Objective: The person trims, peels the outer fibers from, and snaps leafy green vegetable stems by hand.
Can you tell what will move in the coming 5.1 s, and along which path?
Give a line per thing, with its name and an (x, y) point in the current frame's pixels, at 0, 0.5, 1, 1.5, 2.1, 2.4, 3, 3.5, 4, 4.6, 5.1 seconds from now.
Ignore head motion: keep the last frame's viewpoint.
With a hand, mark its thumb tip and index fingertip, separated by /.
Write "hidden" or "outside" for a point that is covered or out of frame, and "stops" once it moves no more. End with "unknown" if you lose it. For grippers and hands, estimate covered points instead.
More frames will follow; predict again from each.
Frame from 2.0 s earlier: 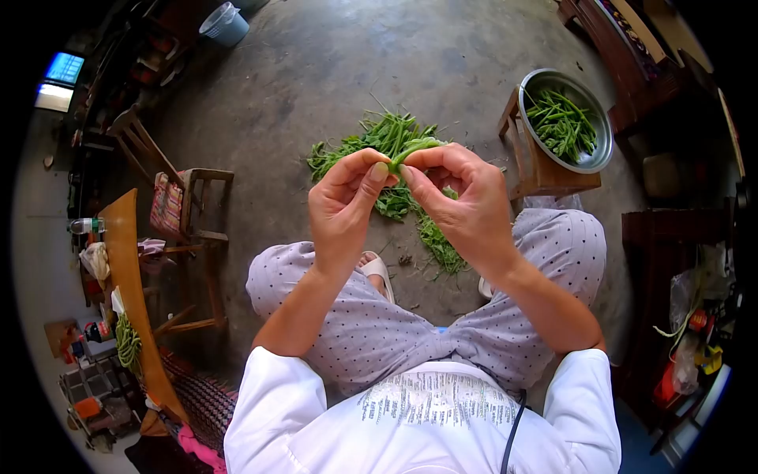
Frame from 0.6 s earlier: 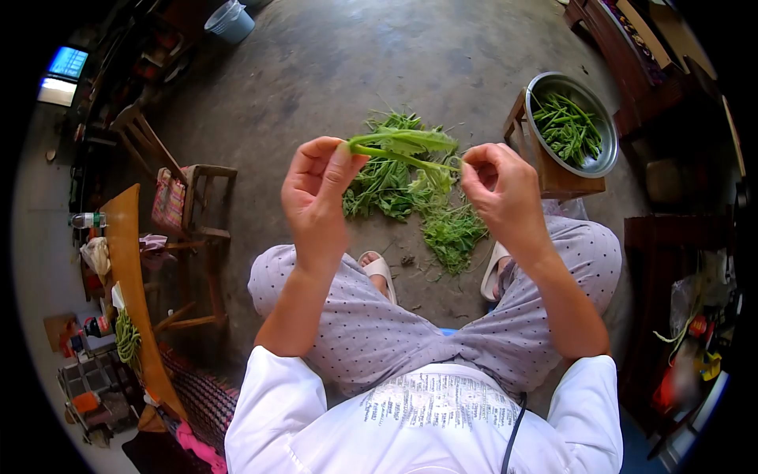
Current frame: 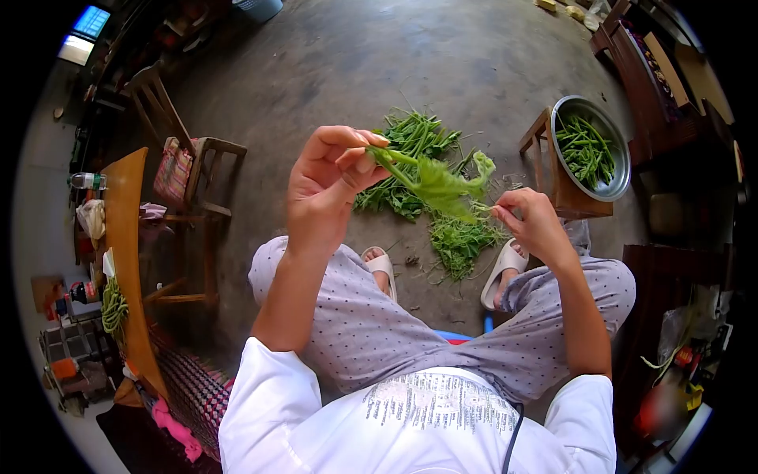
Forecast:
leafy green vegetable shoot: (429, 177) (441, 197) (456, 195) (482, 172) (487, 155) (466, 173) (456, 157) (410, 139) (393, 152) (419, 185) (446, 204)
left hand: (364, 160)/(360, 140) (403, 179)/(397, 161) (432, 191)/(431, 174) (441, 194)/(430, 176) (447, 199)/(423, 198) (438, 178)/(416, 169) (395, 162)/(381, 156) (326, 139)/(310, 136) (312, 142)/(303, 135) (354, 160)/(346, 150) (417, 182)/(412, 159)
right hand: (499, 212)/(499, 197) (508, 203)/(513, 193) (470, 207)/(470, 199) (466, 198)/(469, 188) (472, 196)/(480, 188) (474, 191)/(479, 182) (505, 180)/(510, 174) (557, 170)/(556, 171) (517, 212)/(511, 204) (518, 210)/(496, 196) (459, 216)/(463, 201)

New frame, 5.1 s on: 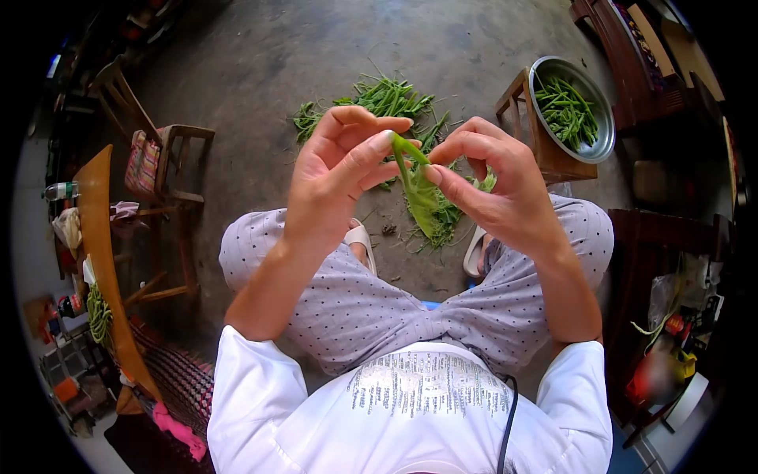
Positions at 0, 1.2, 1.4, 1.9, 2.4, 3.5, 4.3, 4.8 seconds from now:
leafy green vegetable shoot: (416, 164) (420, 159) (422, 163) (435, 132) (445, 128) (439, 139) (438, 144) (421, 141)
left hand: (381, 140)/(374, 116) (394, 158)/(410, 139) (393, 158)/(406, 147) (386, 148)/(394, 135) (401, 153)/(405, 141) (395, 148)/(408, 147) (381, 158)/(397, 151) (364, 156)/(377, 147)
right hand: (432, 177)/(436, 160) (444, 174)/(453, 169) (439, 180)/(450, 172) (427, 161)/(423, 149) (427, 149)/(420, 150) (439, 156)/(433, 152) (600, 107)/(577, 84) (501, 154)/(501, 122)

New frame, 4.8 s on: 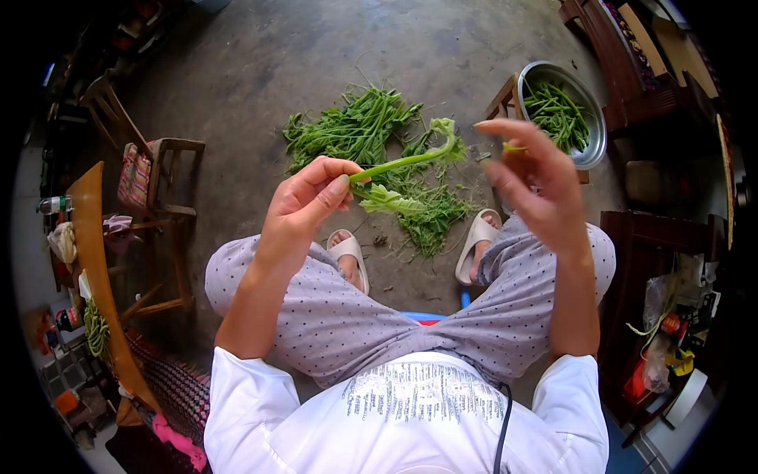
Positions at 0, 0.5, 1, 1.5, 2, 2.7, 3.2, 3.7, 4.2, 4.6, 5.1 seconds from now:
leafy green vegetable shoot: (403, 164) (400, 187) (408, 193) (417, 181) (404, 170) (384, 173) (385, 189) (387, 192) (384, 187) (389, 176) (399, 193)
left hand: (343, 181)/(358, 171) (368, 209)/(371, 191) (370, 200)/(374, 185) (399, 196)/(402, 180) (393, 193)/(380, 153) (351, 172)/(339, 131) (384, 196)/(362, 164) (379, 194)/(371, 175) (379, 186)/(378, 174) (384, 183)/(379, 165) (377, 181)/(383, 168)
right hand: (486, 175)/(486, 141) (454, 192)/(449, 175) (436, 200)/(437, 180) (443, 191)/(439, 178) (450, 180)/(452, 164) (439, 193)/(446, 181) (426, 203)/(424, 181) (414, 207)/(416, 193) (414, 200)/(421, 195) (417, 191)/(429, 187) (419, 192)/(421, 181)

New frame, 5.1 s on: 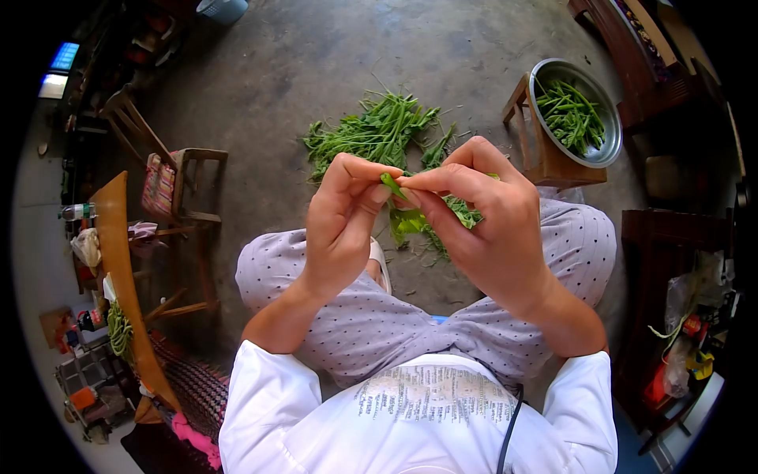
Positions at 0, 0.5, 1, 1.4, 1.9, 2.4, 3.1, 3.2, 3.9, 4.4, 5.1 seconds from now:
leafy green vegetable shoot: (403, 197) (408, 209) (412, 205) (413, 201) (400, 182) (404, 176) (418, 172) (418, 172) (404, 170) (334, 153) (512, 155)
left hand: (383, 186)/(388, 174) (385, 186)/(392, 179) (384, 180)/(390, 173) (364, 168)/(375, 156) (331, 159)/(345, 143) (375, 180)/(360, 125) (405, 181)/(404, 167) (403, 179)/(404, 165) (382, 154)/(390, 133) (286, 128)/(294, 108) (531, 78)/(514, 77)
right hand: (421, 195)/(423, 185) (419, 198)/(418, 184) (424, 188)/(416, 172) (446, 172)/(437, 159) (473, 187)/(466, 169) (451, 203)/(452, 186) (435, 193)/(439, 180) (433, 192)/(437, 180) (429, 190)/(436, 183) (457, 206)/(458, 201) (520, 160)/(515, 160)

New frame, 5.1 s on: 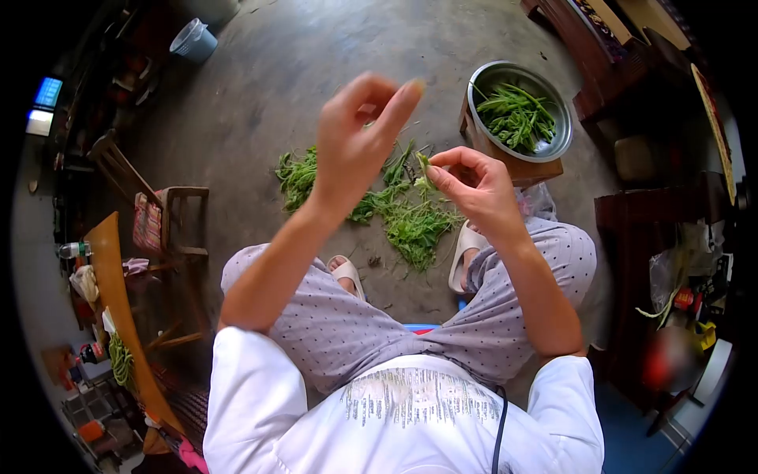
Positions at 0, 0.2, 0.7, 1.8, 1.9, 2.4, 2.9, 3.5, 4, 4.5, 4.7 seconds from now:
leafy green vegetable shoot: (424, 168) (416, 157) (340, 161) (363, 226) (357, 228) (336, 226) (299, 190) (323, 182) hidden hidden hidden
left hand: (414, 99)/(406, 101) (417, 167)/(409, 162) (298, 136)/(308, 129) (352, 194)/(351, 172) (349, 195)/(350, 174) (331, 198)/(324, 177) (272, 170)/(269, 145) (305, 155)/(300, 140) (442, 120)/(443, 98) (421, 241)/(421, 237) (390, 193)/(390, 190)
right hand: (430, 171)/(430, 172) (424, 170)/(426, 167) (417, 177)/(417, 166) (363, 182)/(369, 176) (360, 185)/(364, 181) (357, 204)/(355, 202) (375, 183)/(383, 188) (420, 237)/(412, 234) (413, 232)/(392, 215) (434, 185)/(426, 178) (433, 176)/(428, 165)

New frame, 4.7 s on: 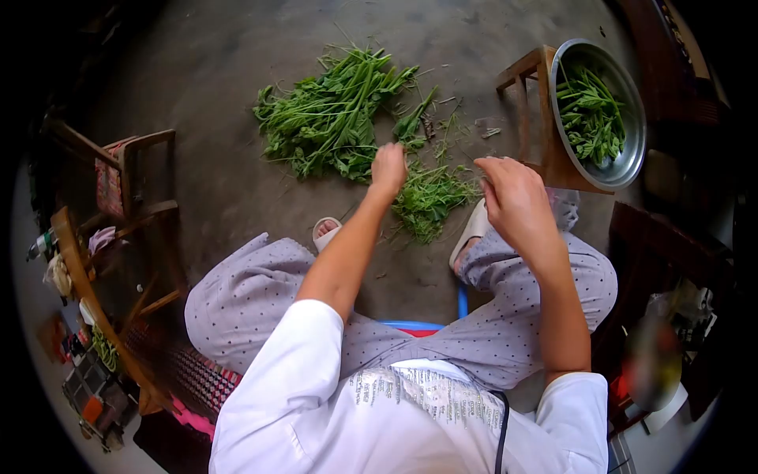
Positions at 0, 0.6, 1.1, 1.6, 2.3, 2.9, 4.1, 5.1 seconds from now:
leafy green shoot with tendril: (410, 123) (428, 137) (605, 297) hidden (393, 419) (397, 342) (392, 318) (259, 315)
left hand: (402, 156)/(402, 151) (433, 129)/(428, 124) (654, 260)/(656, 206) unknown
right hand: (489, 185)/(483, 163) (521, 191)/(525, 171) (532, 211)/(529, 182) (470, 202)/(460, 192) (439, 469)/(433, 381) (480, 316)/(478, 252) (446, 295)/(458, 288) (474, 219)/(476, 208)

